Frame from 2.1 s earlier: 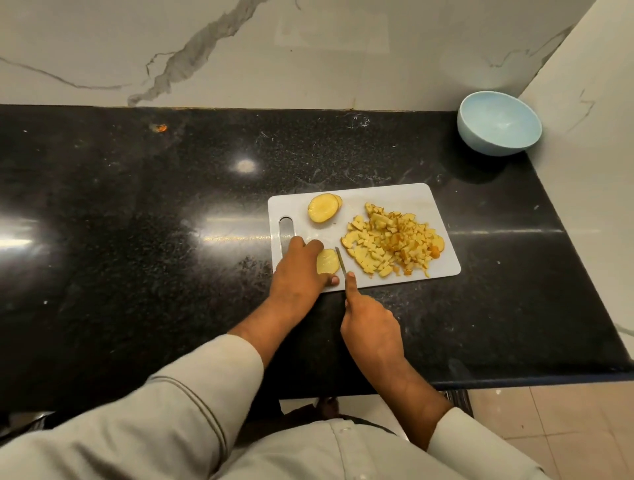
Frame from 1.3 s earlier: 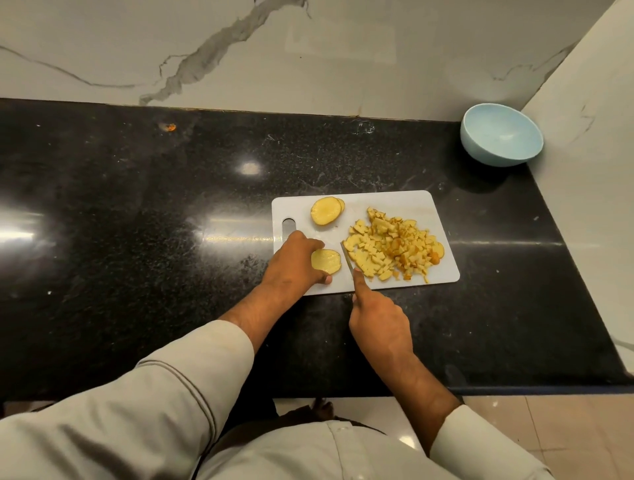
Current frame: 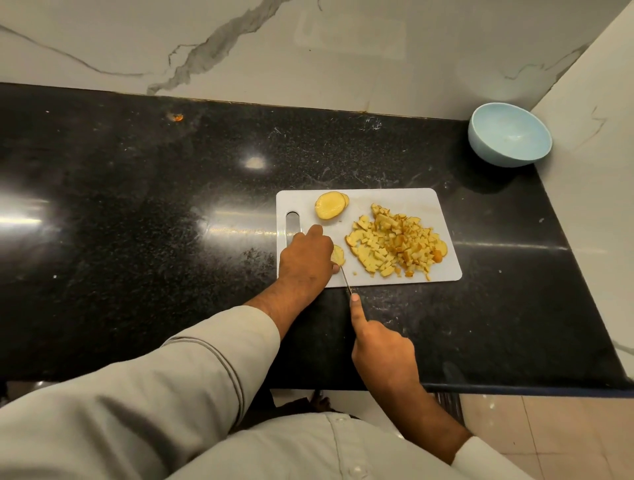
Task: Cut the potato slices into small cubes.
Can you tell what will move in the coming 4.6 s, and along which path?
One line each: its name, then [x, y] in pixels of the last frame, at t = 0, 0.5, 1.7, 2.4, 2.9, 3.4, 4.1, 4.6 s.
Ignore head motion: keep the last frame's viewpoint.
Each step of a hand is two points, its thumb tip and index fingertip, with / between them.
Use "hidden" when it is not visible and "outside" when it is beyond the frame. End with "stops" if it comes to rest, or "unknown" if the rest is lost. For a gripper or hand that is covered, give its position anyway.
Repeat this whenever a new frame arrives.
small kitchen knife: [350, 290] [340, 261] [343, 271] [325, 253] [353, 296] [322, 256] [345, 297] [320, 262]
left hand: [338, 262]/[326, 246] [329, 265]/[322, 243] [323, 261]/[314, 250] [317, 258]/[318, 258] [312, 257]/[309, 256] [313, 259]/[315, 265] stops
right hand: [359, 329]/[357, 286] [350, 291]/[348, 251] [353, 305]/[351, 261] [335, 285]/[332, 245] [364, 330]/[364, 289] [336, 285]/[329, 248] [356, 332]/[355, 290] [335, 292]/[327, 254]

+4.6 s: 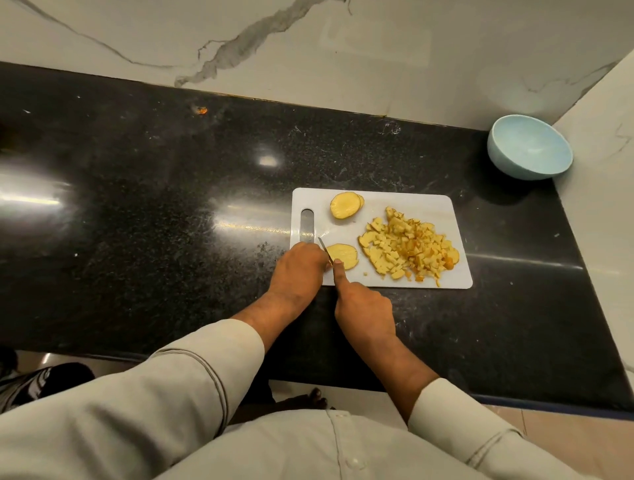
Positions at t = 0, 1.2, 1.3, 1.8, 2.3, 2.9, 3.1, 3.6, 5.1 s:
small kitchen knife: [332, 260] [330, 266] [333, 266] [358, 261] [347, 252] [363, 247] [369, 252] [367, 257] [349, 251]
potato slice: [341, 256] [341, 256] [341, 256] [355, 246] hidden hidden hidden hidden hidden
potato slice: [345, 205] [345, 205] [345, 205] [345, 205] [345, 205] [349, 199] [347, 207] [332, 198] [339, 252]
left hand: [323, 257]/[322, 263] [307, 253]/[318, 229] [312, 255]/[319, 227] [324, 260]/[320, 260] [328, 221]/[328, 204] [356, 206]/[350, 193] [351, 206]/[351, 197] [344, 196]/[328, 192] [343, 261]/[340, 244]
right hand: [344, 291]/[339, 253] [347, 298]/[340, 257] [350, 294]/[342, 255] [371, 290]/[368, 251] [362, 281]/[355, 242] [373, 277]/[373, 238] [378, 281]/[379, 244] [374, 286]/[375, 249] [353, 283]/[356, 245]

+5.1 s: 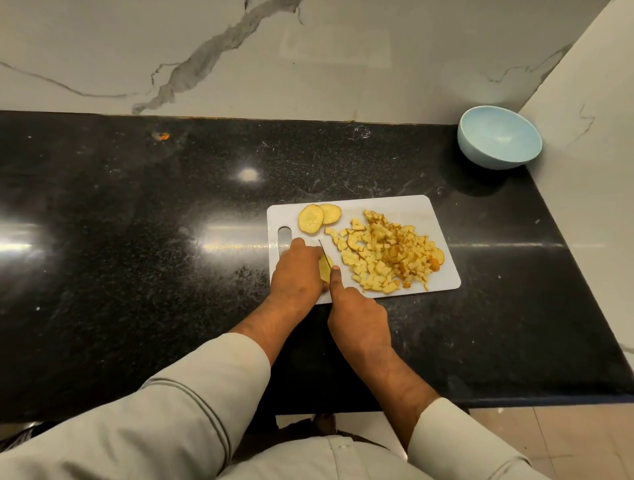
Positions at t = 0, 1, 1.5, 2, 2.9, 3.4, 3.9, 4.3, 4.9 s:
small kitchen knife: [331, 265] [351, 309] [324, 261] [336, 290] [317, 262] [335, 311] [316, 271] [314, 275] [320, 285]
left hand: [327, 277]/[322, 259] [318, 269]/[312, 256] [318, 272]/[314, 269] [322, 278]/[311, 270] [308, 267]/[305, 272] [310, 270]/[304, 266] [302, 279]/[303, 290] [300, 275]/[303, 282] [308, 278]/[301, 289]
right hand: [339, 299]/[337, 258] [364, 353]/[359, 306] [334, 294]/[330, 253] [348, 328]/[343, 282] [326, 296]/[323, 255] [342, 353]/[341, 304] [325, 303]/[321, 262] [326, 311]/[320, 267] [331, 318]/[326, 276]

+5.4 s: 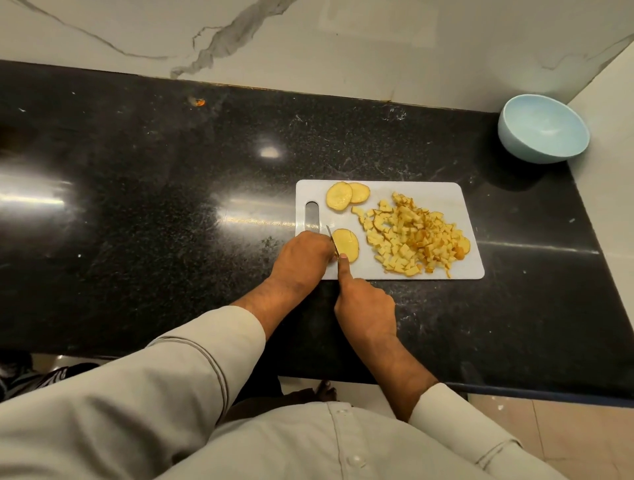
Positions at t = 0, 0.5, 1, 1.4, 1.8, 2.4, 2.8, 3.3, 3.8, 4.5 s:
small kitchen knife: [337, 252] [342, 266] [380, 288] [379, 280] [378, 270] [373, 284] [373, 285] [373, 273] [364, 256] [359, 261]
left hand: [329, 248]/[326, 253] [321, 249]/[325, 251] [321, 247]/[357, 228] [330, 243]/[361, 238] [345, 262]/[339, 235] [324, 264]/[328, 226] [334, 263]/[336, 228] [341, 270]/[331, 230] [354, 258]/[345, 242] [354, 254]/[343, 245]
right hand: [346, 289]/[344, 248] [352, 304]/[349, 258] [388, 323]/[394, 284] [384, 312]/[390, 277] [382, 299]/[387, 263] [378, 313]/[385, 278] [378, 313]/[384, 277] [378, 300]/[384, 265] [372, 285]/[372, 248] [371, 298]/[368, 255]

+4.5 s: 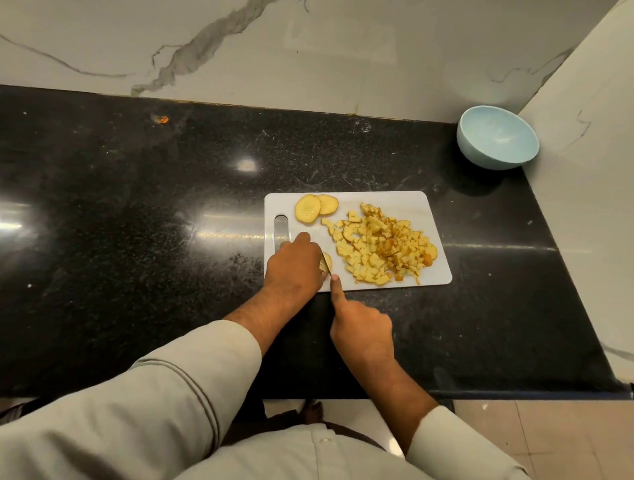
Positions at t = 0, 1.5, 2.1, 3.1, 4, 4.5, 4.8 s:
small kitchen knife: [330, 273] [318, 259] [316, 256] [312, 260] [330, 291] [309, 270] [307, 268]
left hand: [324, 267]/[314, 257] [312, 262]/[303, 262] [311, 257]/[307, 257] [305, 264]/[303, 269] [308, 278]/[299, 277] [298, 270]/[298, 277] [294, 265]/[297, 265]
right hand: [343, 310]/[338, 266] [330, 292]/[325, 251] [321, 287]/[321, 247] [321, 290]/[317, 252] [340, 326]/[338, 283] [316, 306]/[314, 262] [316, 305]/[312, 261]

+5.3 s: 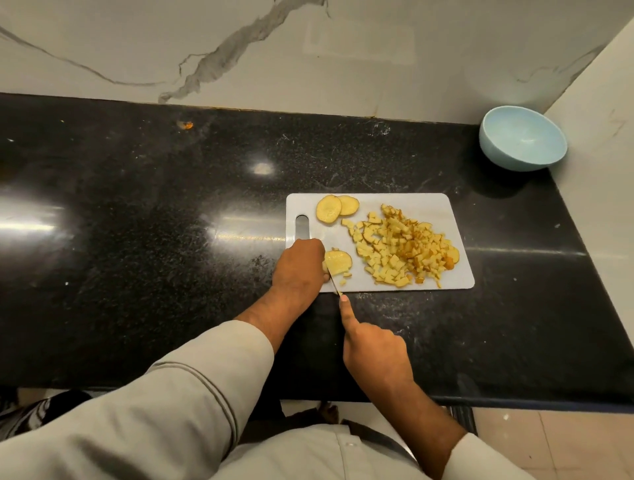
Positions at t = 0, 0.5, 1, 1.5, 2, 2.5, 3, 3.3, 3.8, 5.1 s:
small kitchen knife: [338, 292] [344, 282] [347, 270] [382, 254] [366, 273] [339, 263] [378, 242] [356, 256] [377, 247] [339, 244]
potato slice: [336, 262] [334, 261] [346, 252] [356, 247] hidden hidden hidden hidden hidden hidden
potato slice: [329, 209] [329, 209] [329, 209] [329, 209] [329, 209] [329, 209] [329, 209] [332, 206] [329, 243] [331, 248]
left hand: [326, 272]/[320, 265] [320, 280]/[313, 235] [315, 282]/[319, 277] [344, 280]/[335, 281] [333, 245]/[337, 240] [311, 229]/[316, 221] [325, 230]/[322, 224] [339, 218]/[331, 199] [346, 254]/[326, 228] [336, 243]/[327, 245]
right hand: [352, 330]/[346, 286] [354, 314]/[350, 273] [358, 294]/[354, 259] [389, 283]/[390, 248] [372, 304]/[373, 266] [350, 287]/[344, 252] [384, 271]/[386, 235] [361, 283]/[364, 247] [380, 271]/[381, 240] [344, 275]/[346, 237]

